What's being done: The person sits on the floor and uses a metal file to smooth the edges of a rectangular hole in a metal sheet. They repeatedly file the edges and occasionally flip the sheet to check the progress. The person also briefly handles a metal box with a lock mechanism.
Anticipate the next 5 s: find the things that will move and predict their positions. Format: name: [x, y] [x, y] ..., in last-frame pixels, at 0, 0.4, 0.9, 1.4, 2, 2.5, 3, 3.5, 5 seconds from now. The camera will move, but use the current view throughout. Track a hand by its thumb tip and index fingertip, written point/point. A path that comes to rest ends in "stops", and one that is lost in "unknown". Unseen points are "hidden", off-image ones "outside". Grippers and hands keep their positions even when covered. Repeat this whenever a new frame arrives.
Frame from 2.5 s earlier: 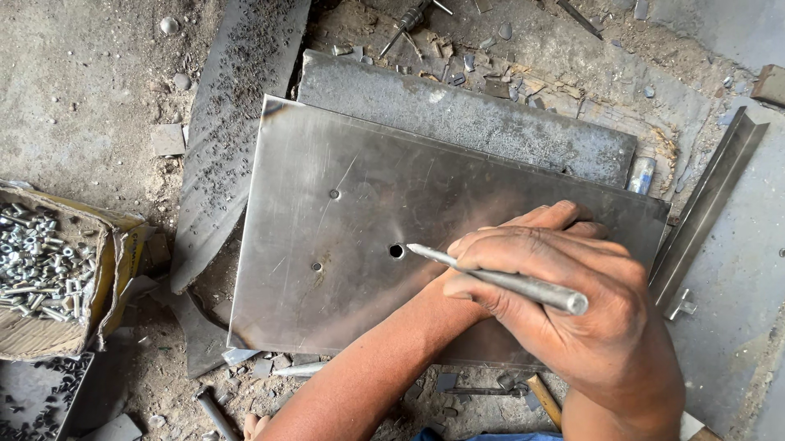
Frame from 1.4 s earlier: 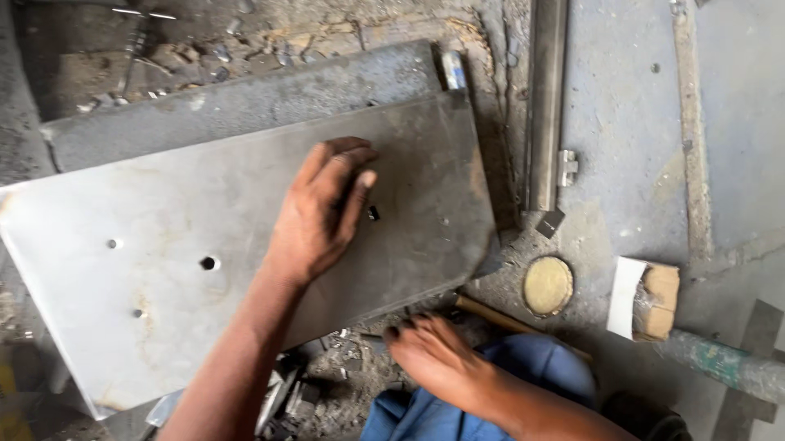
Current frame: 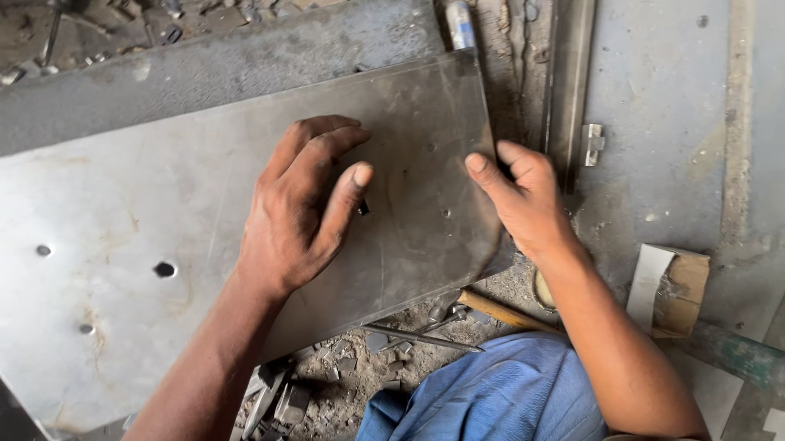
sheet metal lid with holes: [239, 239] [230, 242] [228, 234] [228, 225] [225, 244] [255, 231] [256, 219] [260, 225] [209, 239]
left hand: [364, 165]/[360, 132] [341, 150]/[318, 102] [320, 130]/[285, 70] [320, 113]/[296, 64] [324, 112]/[303, 50] [12, 191]/outside [80, 223]/outside [88, 241]/outside [382, 290]/[378, 229]
right hand: [471, 161]/[468, 166] [476, 158]/[474, 169] [475, 161]/[475, 176] [476, 165]/[473, 173] [466, 153]/[461, 158] [475, 138]/[467, 147] [538, 105]/[473, 115] [539, 108]/[480, 113] [485, 216]/[499, 155]

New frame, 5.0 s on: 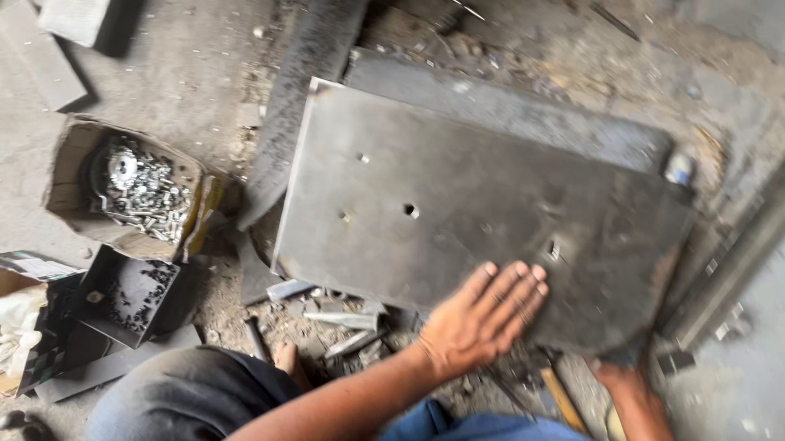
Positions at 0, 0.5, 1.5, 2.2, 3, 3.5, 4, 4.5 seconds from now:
sheet metal lid with holes: [472, 223] [469, 222] [471, 228] [492, 252] [493, 253] [503, 257] [500, 255] [502, 264]
left hand: [512, 326]/[540, 282] [514, 323]/[540, 280] [523, 326]/[561, 290] [528, 334]/[568, 306] [527, 336]/[567, 311] [526, 341]/[571, 317] [521, 337]/[563, 313] [524, 352]/[565, 326]
right hand: [581, 337]/[620, 295] [587, 330]/[607, 296] [618, 314]/[597, 298] [565, 299]/[568, 282] [552, 307]/[565, 278] [550, 305]/[559, 276] [548, 301]/[560, 277] [551, 302]/[567, 277]

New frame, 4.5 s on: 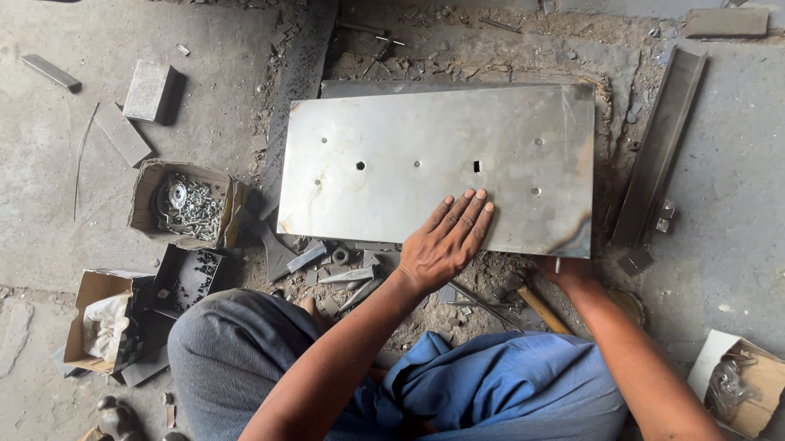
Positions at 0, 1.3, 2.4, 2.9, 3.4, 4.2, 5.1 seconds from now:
sheet metal lid with holes: [427, 165] [378, 149] outside outside hidden hidden hidden
left hand: [468, 236]/[487, 202] [391, 197]/[402, 169] [21, 394]/outside outside [204, 271]/[169, 255] [455, 210]/[448, 159] [452, 201]/[451, 165]
right hand: [531, 243]/[537, 215] [545, 245]/[558, 205] unknown

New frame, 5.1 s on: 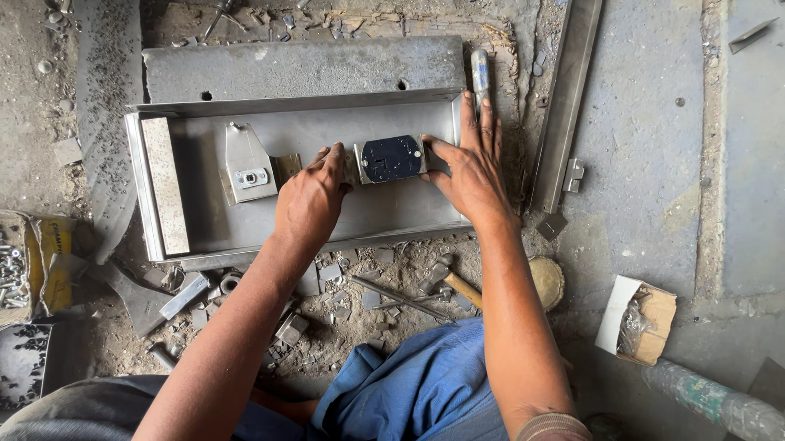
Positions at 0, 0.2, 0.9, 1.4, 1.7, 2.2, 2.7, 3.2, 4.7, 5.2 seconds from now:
left hand: [345, 186]/[336, 144] [345, 184]/[335, 145] [339, 178]/[335, 145] [337, 176]/[336, 146] [337, 177]/[337, 147] [346, 182]/[332, 142] [442, 242]/[408, 172] [433, 235]/[398, 164] [257, 199]/[220, 153] [222, 213]/[188, 133]
right hand: [425, 180]/[423, 139] [424, 180]/[423, 141] [424, 181]/[423, 141] [425, 181]/[424, 141] [425, 180]/[424, 141] [424, 179]/[423, 141] [420, 179]/[421, 138] [418, 178]/[420, 138] [425, 177]/[425, 132] [408, 203]/[396, 138]

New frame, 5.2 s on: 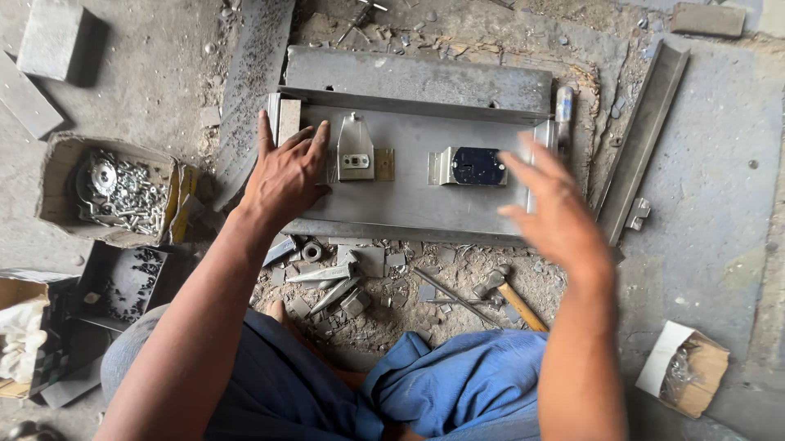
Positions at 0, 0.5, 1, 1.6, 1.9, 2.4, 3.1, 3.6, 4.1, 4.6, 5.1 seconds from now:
sheet metal lid with holes: hidden hidden hidden hidden hidden outside outside outside [219, 250] [327, 191] [355, 167]
left hand: [327, 191]/[322, 119] [328, 162]/[323, 119] [321, 153]/[325, 121] [317, 151]/[327, 122] [317, 153]/[325, 120] [105, 267]/[110, 249] outside outside [263, 184]/[271, 195] [240, 172]/[259, 192] [249, 171]/[267, 189]
right hand: [498, 209]/[500, 151] [392, 183]/[397, 141] [395, 181]/[393, 146] [393, 182]/[394, 148] [393, 183]/[392, 145] [397, 196]/[405, 167] [426, 254]/[437, 216] [375, 278]/[395, 213] [458, 217]/[462, 213] [488, 204]/[491, 200] [486, 192]/[488, 192]

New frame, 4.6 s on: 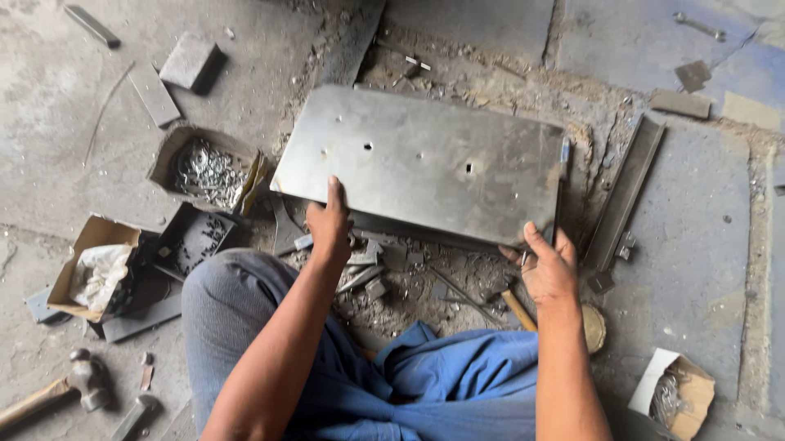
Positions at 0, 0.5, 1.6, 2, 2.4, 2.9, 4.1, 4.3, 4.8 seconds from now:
sheet metal lid with holes: [421, 159] [438, 154] [469, 163] [455, 156] [429, 166] [437, 166] [432, 182] [453, 163] [450, 164]
left hand: [332, 178]/[339, 200] [337, 181]/[343, 202] [351, 203]/[344, 237] [320, 147]/[293, 133] [331, 144]/[299, 142] [334, 137]/[302, 130] [341, 155]/[316, 154] [344, 157]/[315, 147] [347, 159]/[321, 151]
right hand: [530, 227]/[533, 223] [528, 220]/[529, 222] [535, 229]/[533, 230] [527, 224]/[526, 236] [562, 208]/[572, 220] [583, 200]/[565, 211] [599, 210]/[576, 228] [598, 210]/[579, 231] [590, 208]/[569, 223]

